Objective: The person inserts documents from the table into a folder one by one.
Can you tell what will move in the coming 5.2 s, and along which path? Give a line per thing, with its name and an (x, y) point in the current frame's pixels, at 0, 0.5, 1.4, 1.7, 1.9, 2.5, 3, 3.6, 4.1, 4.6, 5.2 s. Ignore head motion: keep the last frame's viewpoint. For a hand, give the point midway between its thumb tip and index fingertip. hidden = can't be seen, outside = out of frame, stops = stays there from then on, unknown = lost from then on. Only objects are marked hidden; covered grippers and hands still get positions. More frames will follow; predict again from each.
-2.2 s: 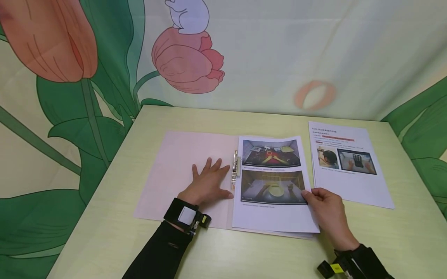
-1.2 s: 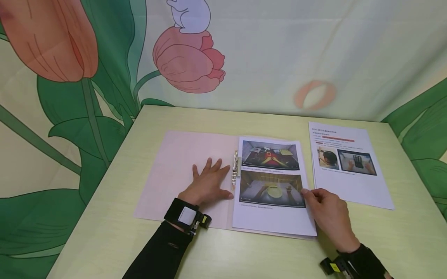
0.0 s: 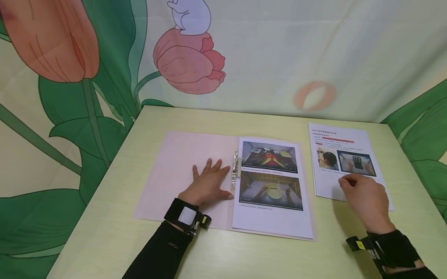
sheet with red-highlighted text and small photos: (348, 164) (348, 164) (348, 163) (350, 161) (351, 159) (347, 139) (353, 128) (292, 170) (275, 183) stops
right hand: (337, 180) (364, 171) (372, 172) (376, 167) (380, 162) (379, 151) (377, 150) (318, 180) (301, 190) stops

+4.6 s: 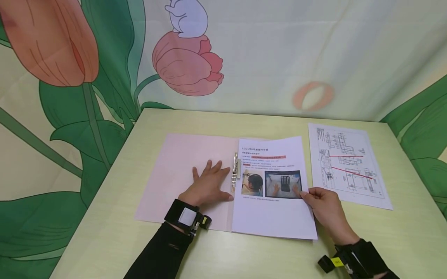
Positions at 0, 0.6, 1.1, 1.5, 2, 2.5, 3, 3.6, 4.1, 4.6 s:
technical drawing sheet with diverging red lines: (347, 164) (347, 164) (347, 164) (347, 164) (347, 164) (347, 164) (348, 166) (349, 163) (347, 158) (347, 131)
right hand: (299, 191) (299, 191) (299, 189) (310, 187) (343, 172) (365, 178) (368, 178) (384, 171) (381, 155) (383, 141)

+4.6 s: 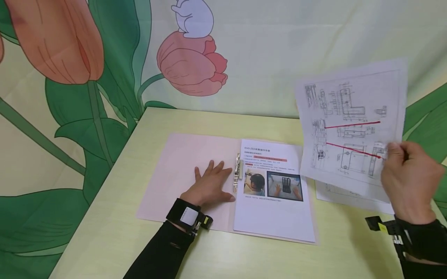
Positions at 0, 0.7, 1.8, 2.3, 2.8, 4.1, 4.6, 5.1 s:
technical drawing sheet with diverging red lines: (351, 133) (290, 182) (276, 185) (275, 186) stops
right hand: (387, 144) (313, 185) (303, 188) (302, 189) (306, 188) (367, 179) (378, 175) (387, 174)

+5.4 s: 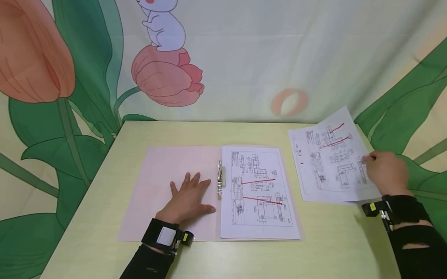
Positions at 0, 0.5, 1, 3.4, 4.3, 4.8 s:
technical drawing sheet with short and long red lines: (335, 159) (326, 141) (281, 171) (260, 189) stops
right hand: (362, 157) (355, 150) (308, 175) (283, 189) (346, 171) (346, 178)

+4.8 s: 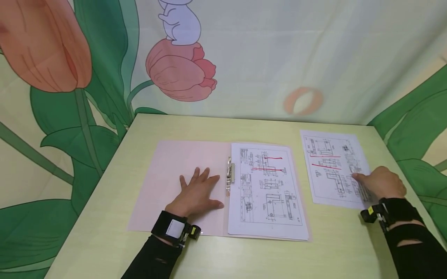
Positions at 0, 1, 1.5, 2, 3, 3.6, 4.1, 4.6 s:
technical drawing sheet with two close red lines: (339, 168) (341, 168) (342, 157) (336, 145) (270, 188) stops
right hand: (358, 181) (369, 174) (371, 161) (358, 157) (296, 186) stops

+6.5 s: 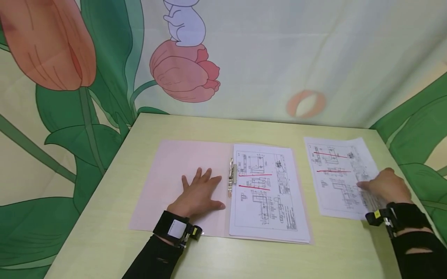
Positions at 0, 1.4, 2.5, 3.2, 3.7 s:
technical drawing sheet with two spaced red lines: (344, 177) (300, 171) (269, 192) stops
right hand: (367, 181) (327, 171) (295, 188) (293, 188) (297, 190)

